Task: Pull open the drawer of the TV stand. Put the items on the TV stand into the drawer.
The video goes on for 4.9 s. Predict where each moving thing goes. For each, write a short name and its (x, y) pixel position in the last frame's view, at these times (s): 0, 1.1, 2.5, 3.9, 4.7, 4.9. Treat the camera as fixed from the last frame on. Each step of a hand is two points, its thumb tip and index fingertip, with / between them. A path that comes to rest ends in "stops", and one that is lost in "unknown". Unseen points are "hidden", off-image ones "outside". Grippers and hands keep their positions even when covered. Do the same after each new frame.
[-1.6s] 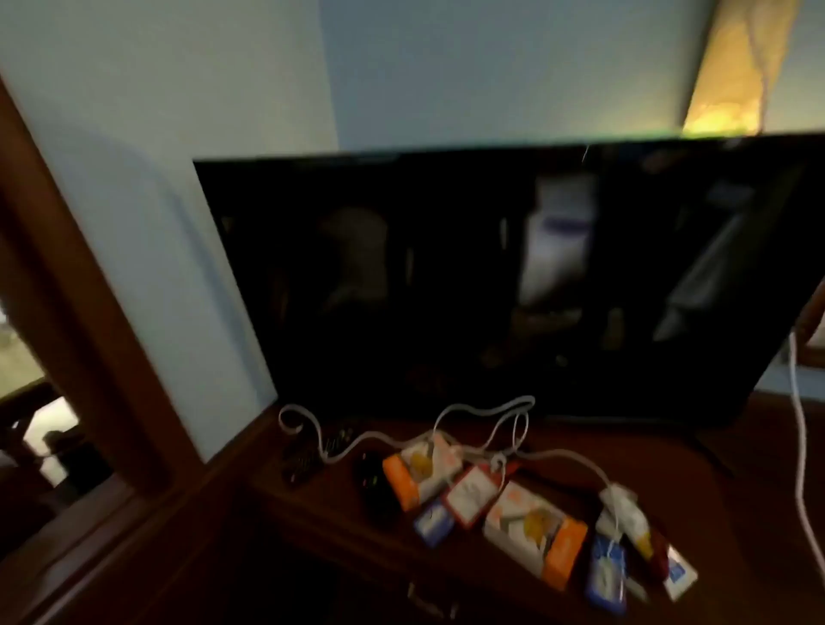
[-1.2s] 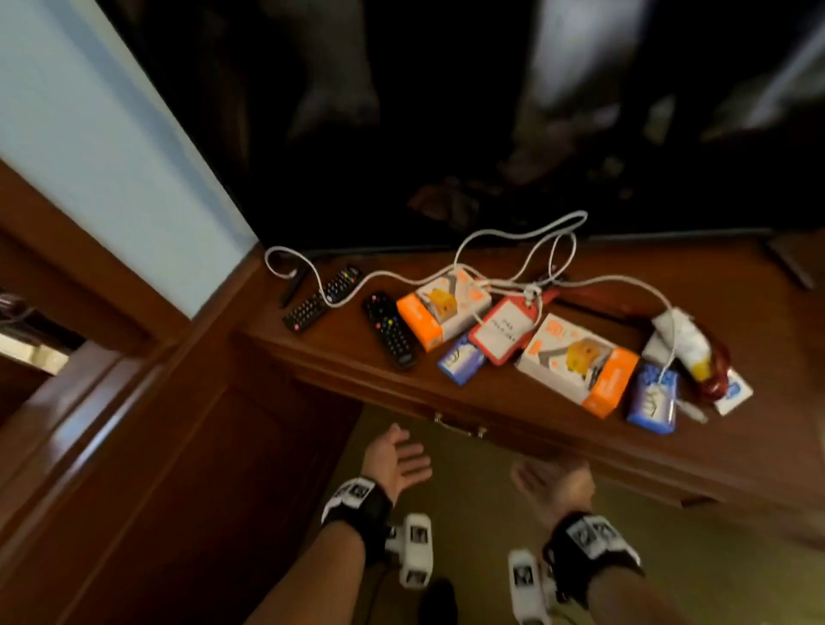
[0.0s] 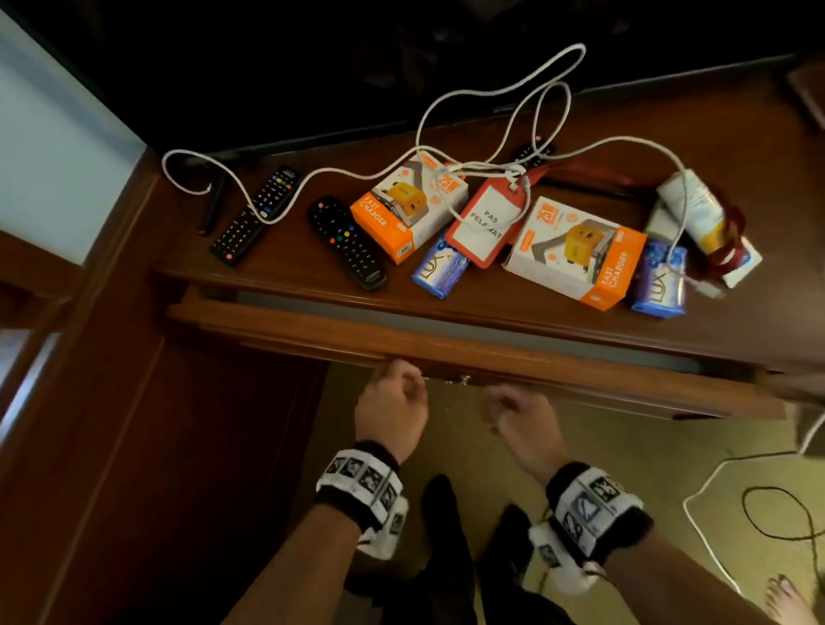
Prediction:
wooden drawer: (464, 361) (461, 402) (459, 417) stops
orange and white charger box: (409, 206) (409, 206) (414, 185) (256, 395) (190, 422) (169, 419)
orange and white charger box: (575, 253) (575, 253) (568, 242) (328, 427) (197, 413) (195, 414)
left hand: (420, 381)/(419, 373) (462, 499)/(450, 442) (426, 240)/(417, 164) (290, 405)/(272, 336) (213, 387)/(221, 361) (209, 360)/(218, 343)
right hand: (493, 411)/(482, 392) (493, 513)/(513, 465) (556, 279)/(580, 207) (324, 424)/(350, 349) (237, 383)/(284, 367) (260, 379)/(293, 357)

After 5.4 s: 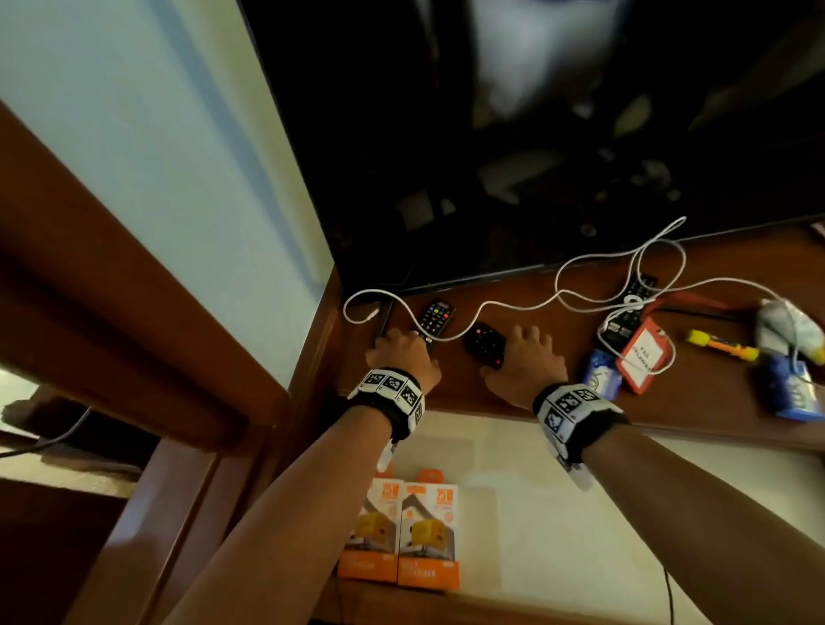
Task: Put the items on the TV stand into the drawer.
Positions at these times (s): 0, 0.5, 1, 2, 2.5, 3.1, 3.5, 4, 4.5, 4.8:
slim black remote: (423, 332) (423, 342) (433, 460) (501, 529) (476, 535) (493, 527) stops
rounded black remote: (500, 357) (505, 370) (531, 494) (537, 527) (498, 533) (500, 539) stops
blue Lux soap bar: (602, 374) (602, 374) (602, 374) (602, 374) (602, 374) (602, 374) (604, 372) (607, 370) (668, 543) (666, 592)
blue Lux soap bar: (793, 388) (793, 388) (793, 388) (793, 388) (793, 388) (793, 388) (786, 368) (802, 391) (724, 533) (720, 587)
left hand: (435, 362)/(409, 344) (437, 358)/(409, 343) (453, 486)/(423, 462) (498, 509)/(499, 467) (463, 495)/(464, 479) (592, 395)/(589, 399) (636, 386)/(605, 349) (639, 368)/(587, 350) (712, 550)/(677, 519) (701, 590)/(669, 556)
right hand: (485, 370)/(511, 342) (492, 385)/(515, 360) (511, 498)/(529, 476) (543, 520)/(543, 478) (509, 521)/(505, 478) (677, 427)/(678, 438) (782, 389)/(822, 367) (815, 388)/outside (736, 539)/(728, 517) (726, 591)/(724, 552)

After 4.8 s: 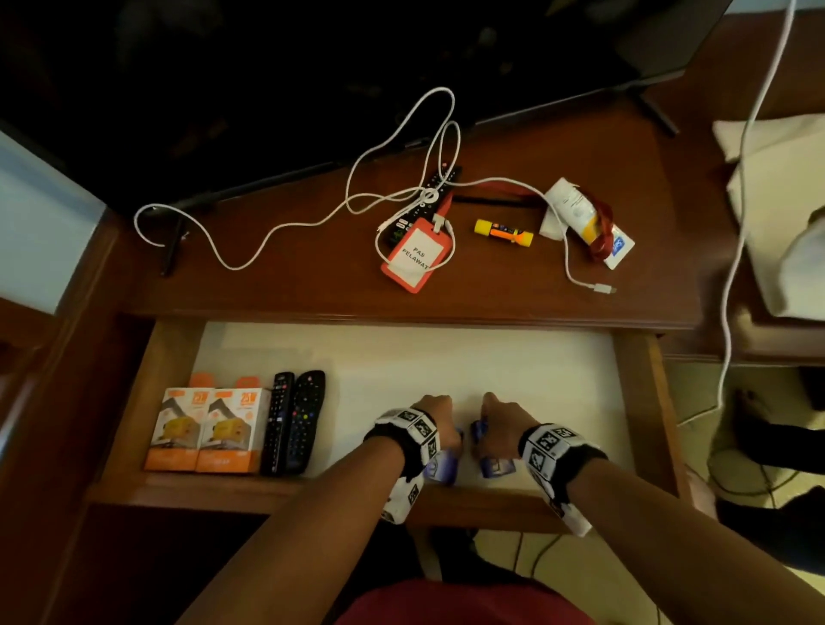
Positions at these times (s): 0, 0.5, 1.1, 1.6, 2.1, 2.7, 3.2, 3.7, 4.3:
black remote with white ring: (423, 206) (423, 206) (423, 206) (434, 188) (437, 193) (444, 201) (448, 215) (434, 214) (366, 258)
small white remote: (553, 222) (553, 222) (553, 222) (553, 222) (553, 222) (553, 205) (557, 199) (569, 208) (430, 241)
left hand: (460, 453)/(445, 429) (440, 444)/(438, 436) (435, 236)/(440, 249) (428, 209)/(419, 202) (426, 228)/(418, 203) (423, 220)/(431, 184) (442, 228)/(442, 213) (449, 201)/(447, 210) (376, 246)/(381, 250)
right hand: (475, 452)/(487, 422) (482, 448)/(489, 428) (548, 244)/(538, 250) (554, 171)/(560, 188) (546, 186)/(569, 170) (533, 167)/(542, 157) (524, 184)/(549, 123) (546, 177)/(577, 138) (422, 256)/(432, 244)

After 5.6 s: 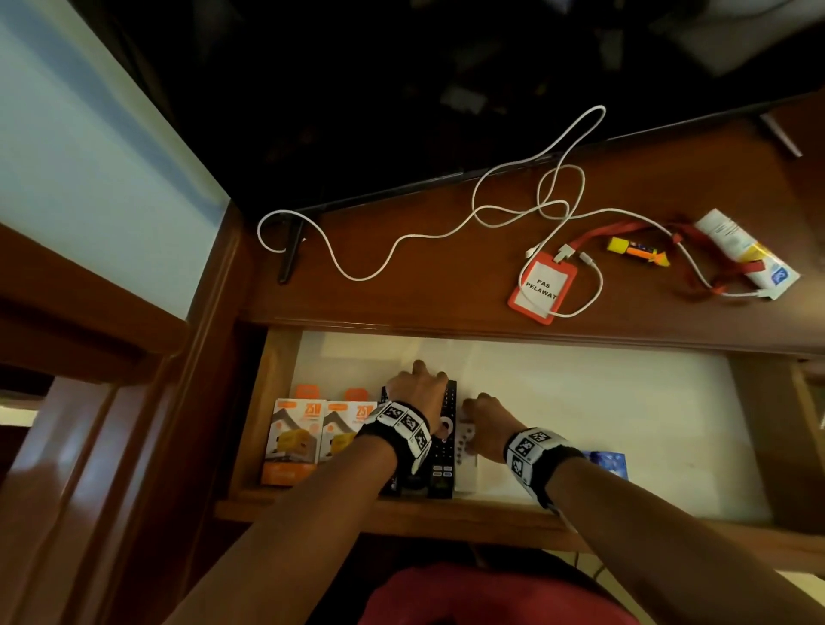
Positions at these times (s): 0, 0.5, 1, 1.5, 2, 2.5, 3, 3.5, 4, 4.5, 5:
black remote with white ring: (443, 438) (525, 448) stops
yellow glue stick: (638, 251) (638, 251) (638, 251) (642, 253) (628, 266) (510, 416) (496, 445) (503, 474) (504, 465) stops
white and yellow cream tube: (746, 253) (746, 253) (746, 253) (741, 245) outside (576, 427) (537, 453) (524, 462) (528, 446) stops
red badge holder with lanyard: (541, 287) (541, 287) (541, 287) (541, 287) (541, 287) (541, 287) (541, 287) (541, 287) (541, 287) (563, 270) (532, 274)
left hand: (443, 435)/(437, 383) (472, 372)/(466, 363) (624, 264)/(622, 269) (638, 269)/(640, 246) (641, 270)/(627, 260) (518, 419)/(508, 398) (502, 447)/(496, 420) (503, 454)/(498, 439) (514, 347)/(519, 357) (581, 268)/(565, 259) (577, 269)/(565, 259)
right hand: (468, 447)/(465, 417) (496, 398)/(488, 393) (761, 256)/(754, 259) (741, 245)/(741, 240) (824, 192)/outside (602, 431)/(583, 412) (536, 446)/(526, 406) (516, 449)/(511, 403) (573, 365)/(561, 367) (707, 216)/(709, 226) (675, 220)/(665, 216)

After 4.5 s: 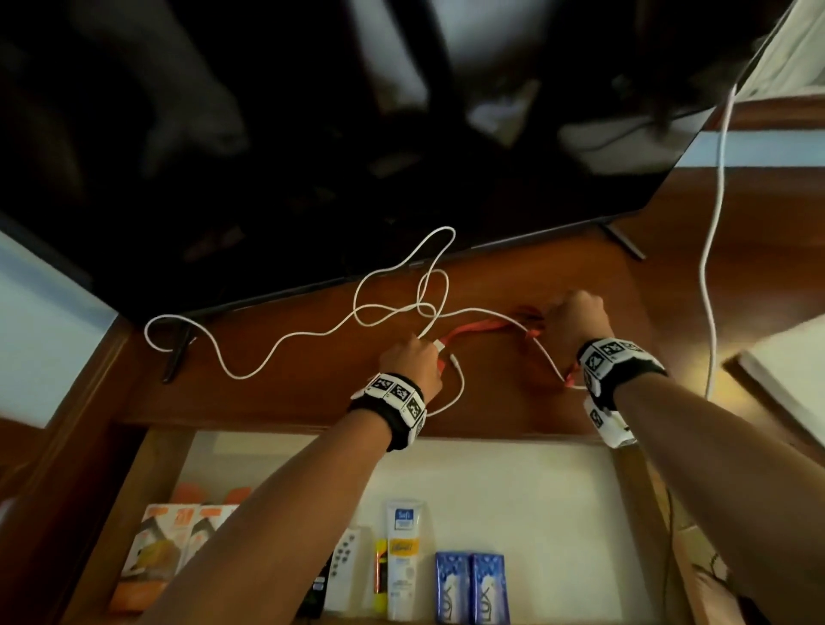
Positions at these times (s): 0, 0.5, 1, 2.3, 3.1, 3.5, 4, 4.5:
red badge holder with lanyard: (432, 365) (406, 367) (426, 336) (436, 511) (460, 446) (425, 276) (437, 332) (423, 309)
black pen: hidden (505, 309) (527, 292) (528, 568) (518, 591) stops
left hand: (439, 365)/(428, 355) (436, 366)/(430, 355) (421, 311)/(417, 302) (429, 478)/(430, 481) (465, 433)/(467, 400) (419, 248)/(421, 235) (429, 311)/(456, 298) (414, 289)/(425, 265)
right hand: (550, 316)/(552, 324) (530, 317)/(526, 313) (546, 315)/(530, 304) (534, 583)/(547, 594) (484, 444)/(482, 380) (481, 319)/(486, 338) (485, 239)/(485, 258) (467, 363)/(441, 362)

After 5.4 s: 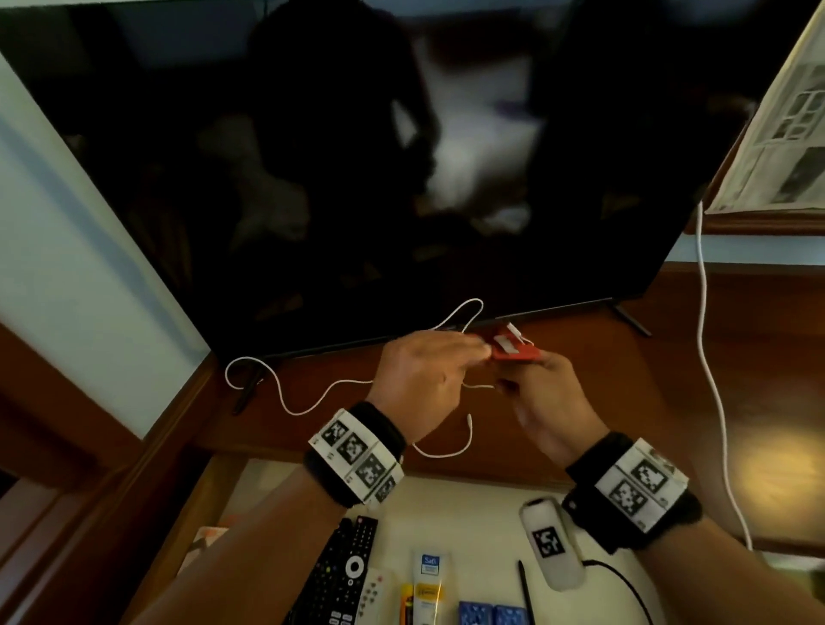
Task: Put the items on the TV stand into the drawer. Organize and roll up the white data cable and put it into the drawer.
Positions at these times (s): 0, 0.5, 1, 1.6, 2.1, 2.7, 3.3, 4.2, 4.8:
red badge holder with lanyard: (508, 348) (527, 465) (592, 623) outside (559, 616) stops
white data cable: (464, 387) (464, 387) (464, 387) (464, 387) (464, 387) (464, 384) (486, 344) (496, 369) (473, 366)
left hand: (467, 357)/(482, 344) (484, 493)/(511, 481) outside/(483, 603) outside/(478, 598) (472, 574)/(470, 562) (419, 456)/(429, 434) (436, 384)/(412, 336) (488, 392)/(499, 420) (477, 340)/(520, 370)
right hand: (497, 358)/(479, 354) (526, 450)/(517, 455) (571, 594)/(575, 599) (552, 617)/(543, 599) (547, 576)/(527, 549) (485, 393)/(490, 397) (528, 318)/(519, 333) (556, 318)/(544, 302) (501, 353)/(484, 364)

